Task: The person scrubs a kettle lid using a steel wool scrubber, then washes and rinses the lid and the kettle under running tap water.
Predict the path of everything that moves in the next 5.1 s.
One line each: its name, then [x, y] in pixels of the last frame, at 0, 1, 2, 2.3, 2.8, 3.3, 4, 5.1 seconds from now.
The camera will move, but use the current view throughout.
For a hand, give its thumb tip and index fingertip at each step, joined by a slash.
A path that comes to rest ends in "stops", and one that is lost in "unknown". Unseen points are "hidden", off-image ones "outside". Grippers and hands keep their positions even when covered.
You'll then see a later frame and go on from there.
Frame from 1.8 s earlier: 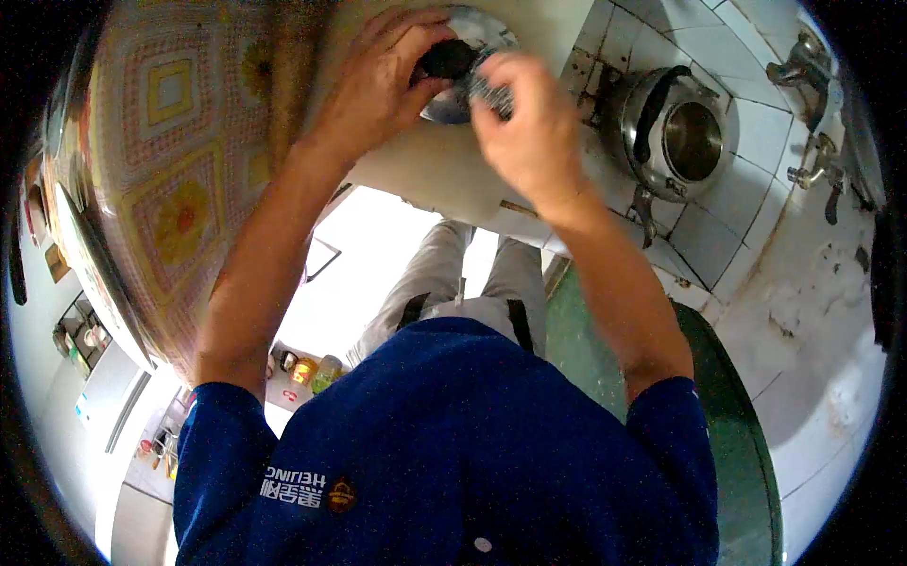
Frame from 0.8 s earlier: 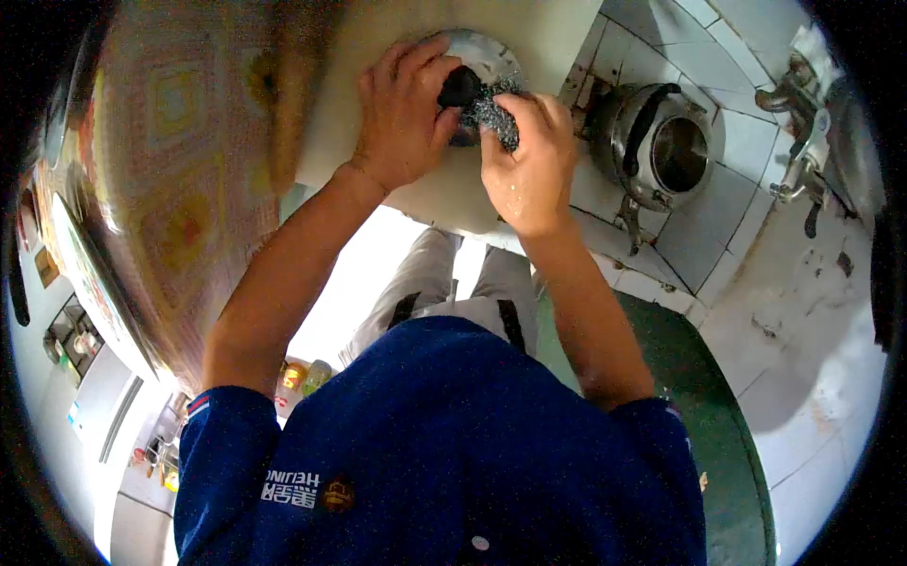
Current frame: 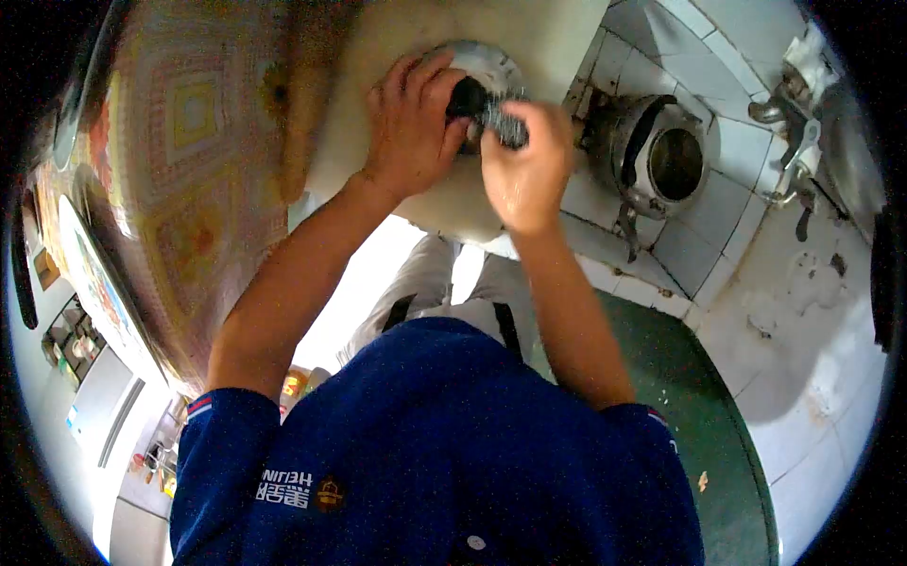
steel kettle lid with black knob: [469, 96] [469, 96] [468, 97] [466, 96] [477, 110] [466, 116] [472, 117] [273, 494]
steel wool scrubber: [503, 120] [503, 123] [505, 117] [500, 132] [561, 157] [498, 100] [576, 142] [309, 387]
left hand: [455, 117]/[456, 70] [455, 112]/[455, 67] [456, 118]/[454, 68] [454, 116]/[453, 68] [468, 135]/[465, 87] [472, 143]/[460, 93] [473, 144]/[455, 99] [300, 499]/[264, 493]
right hand: [494, 124]/[508, 104] [492, 133]/[507, 112] [496, 128]/[509, 106] [492, 136]/[504, 115] [544, 163]/[571, 139] [503, 121]/[503, 93] [564, 150]/[584, 123] [312, 396]/[298, 368]

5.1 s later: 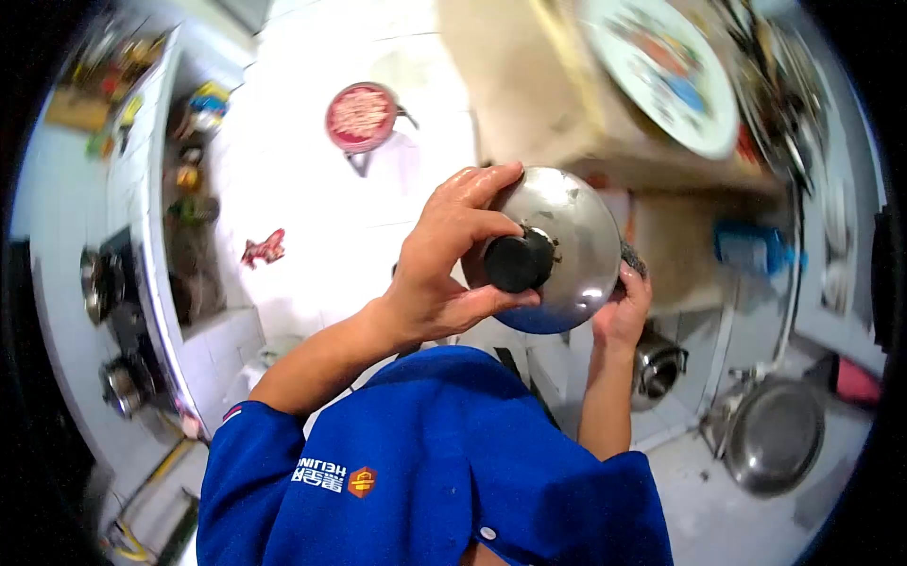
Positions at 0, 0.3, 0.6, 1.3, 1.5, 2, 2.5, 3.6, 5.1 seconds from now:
steel kettle lid with black knob: [539, 250] [197, 188] [129, 201] [122, 188] [123, 173] [130, 167] stops
steel wool scrubber: [632, 263] [341, 153] [187, 130] [131, 135] [132, 134] [132, 143] [126, 158] stops
left hand: [527, 298]/[518, 227] [213, 212]/[181, 186] [136, 207]/[120, 208] [126, 186]/[120, 195] [127, 170]/[119, 177] [134, 165]/[125, 171] stops
right hand: [620, 265]/[621, 245] [340, 157]/[348, 135] [183, 131]/[188, 119] [128, 140]/[132, 133] [130, 139]/[134, 132] [136, 142]/[130, 142] [130, 156]/[122, 160] stops

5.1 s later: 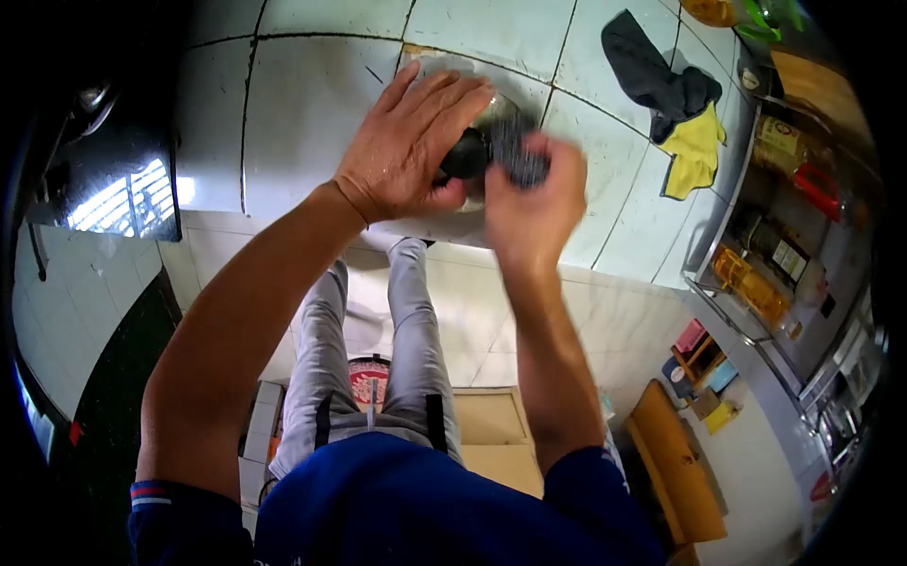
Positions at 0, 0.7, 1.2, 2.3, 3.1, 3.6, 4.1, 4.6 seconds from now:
steel wool scrubber: [517, 151] [528, 146] [501, 204] [517, 139] [517, 143] [524, 130] [538, 227] [524, 221]
left hand: [472, 177]/[490, 89] [450, 176]/[495, 96] [456, 173]/[491, 93] [453, 171]/[488, 94] [458, 167]/[489, 91] [459, 173]/[487, 99] [449, 171]/[513, 74] [436, 198]/[499, 90]
right hand: [500, 169]/[529, 144] [510, 165]/[540, 139] [491, 212]/[514, 191] [500, 159]/[531, 135] [502, 163]/[527, 143] [508, 156]/[536, 133] [518, 234]/[554, 226] [508, 236]/[541, 221]

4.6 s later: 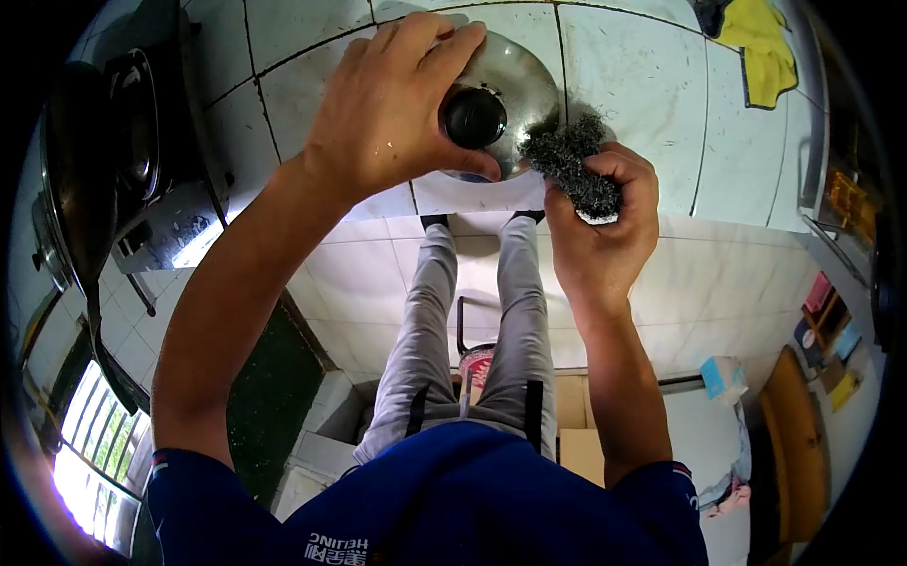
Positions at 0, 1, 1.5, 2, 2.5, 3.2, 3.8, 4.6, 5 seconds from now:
steel kettle lid with black knob: [482, 108] [471, 99] [471, 103] [468, 111] [474, 128] [479, 126] [489, 128] [485, 121] [483, 118]
steel wool scrubber: [572, 166] [548, 147] [545, 145] [550, 116] [529, 136] [523, 159] [524, 96] [524, 101] [528, 142]
left hand: [467, 164]/[480, 27] [500, 157]/[476, 33] [482, 124]/[487, 52] [499, 115]/[515, 62] [473, 96]/[478, 50] [471, 110]/[486, 67] [480, 116]/[488, 68] [477, 108]/[483, 61] [472, 101]/[478, 56]
right hand: [562, 188]/[590, 161] [531, 175]/[553, 143] [531, 177]/[554, 141] [538, 135]/[558, 99] [518, 170]/[528, 135] [512, 162]/[538, 130] [520, 143]/[538, 108] [516, 153]/[537, 117] [517, 164]/[536, 131]

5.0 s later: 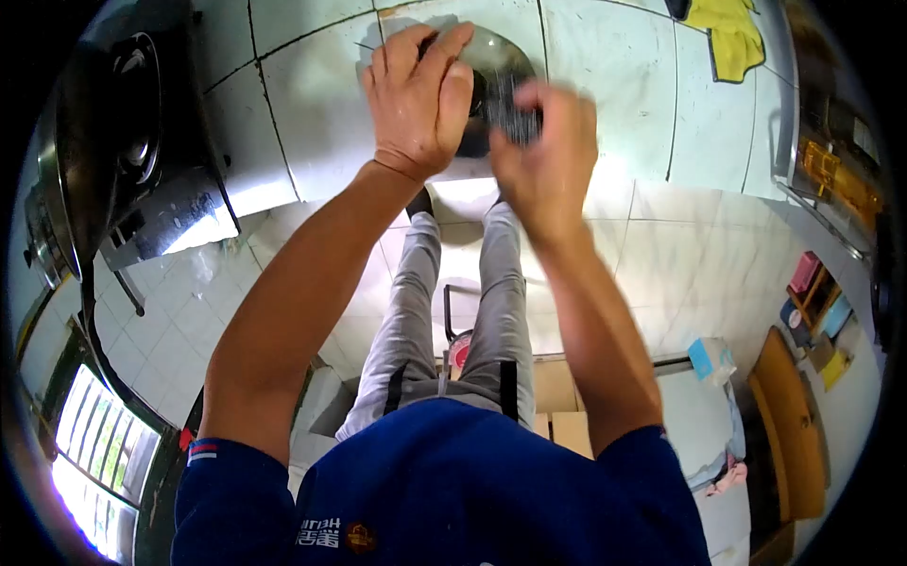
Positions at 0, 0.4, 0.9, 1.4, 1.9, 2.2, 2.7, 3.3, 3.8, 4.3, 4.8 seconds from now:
steel kettle lid with black knob: [472, 89] [471, 88] [472, 87] [477, 89] [475, 85] [479, 96] [485, 100] [488, 100] [483, 103] [486, 91] [481, 100]
steel wool scrubber: [513, 108] [508, 123] [597, 171] [477, 150] [565, 91] [535, 188] [519, 177] [515, 164] [491, 155] [511, 130] [489, 153]
left hand: [462, 74]/[468, 36] [457, 72]/[462, 33] [459, 60]/[443, 28] [504, 65]/[514, 40] [474, 35]/[458, 16] [487, 102]/[489, 29] [497, 98]/[490, 29] [500, 109]/[500, 35] [491, 95]/[496, 37] [503, 83]/[492, 28] [496, 75]/[484, 22]
right hand: [503, 129]/[520, 96] [499, 130]/[516, 101] [573, 175]/[609, 160] [478, 169]/[493, 144] [543, 106]/[579, 89] [510, 190]/[552, 181] [495, 189]/[542, 160] [500, 187]/[533, 147] [480, 183]/[512, 136] [499, 151]/[516, 108] [489, 159]/[495, 122]

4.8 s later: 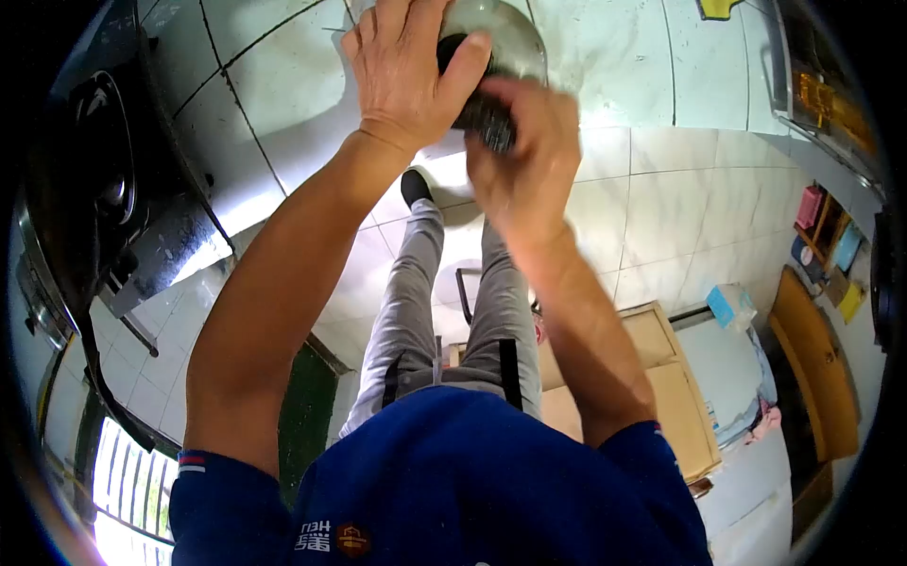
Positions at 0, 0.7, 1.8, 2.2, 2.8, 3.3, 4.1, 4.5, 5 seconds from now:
steel kettle lid with black knob: [468, 59] [464, 44] [461, 32] [462, 29] [456, 33] [452, 29] [448, 30] stops
steel wool scrubber: [486, 116] [506, 80] [493, 66] [501, 53] [494, 66] [490, 71] [503, 45] [501, 23] [498, 11]
left hand: [479, 31]/outside [472, 31]/outside [455, 12]/outside [460, 4]/outside [451, 17]/outside [449, 13]/outside [462, 23]/outside [464, 18]/outside [448, 11]/outside
right hand: [487, 124]/[487, 81] [494, 94]/[506, 55] [485, 74]/[497, 29] [486, 81]/[493, 35] [485, 69]/[493, 25] [488, 76]/[493, 32] [480, 47]/[503, 6] [489, 58]/[507, 14] [493, 58]/[503, 9]

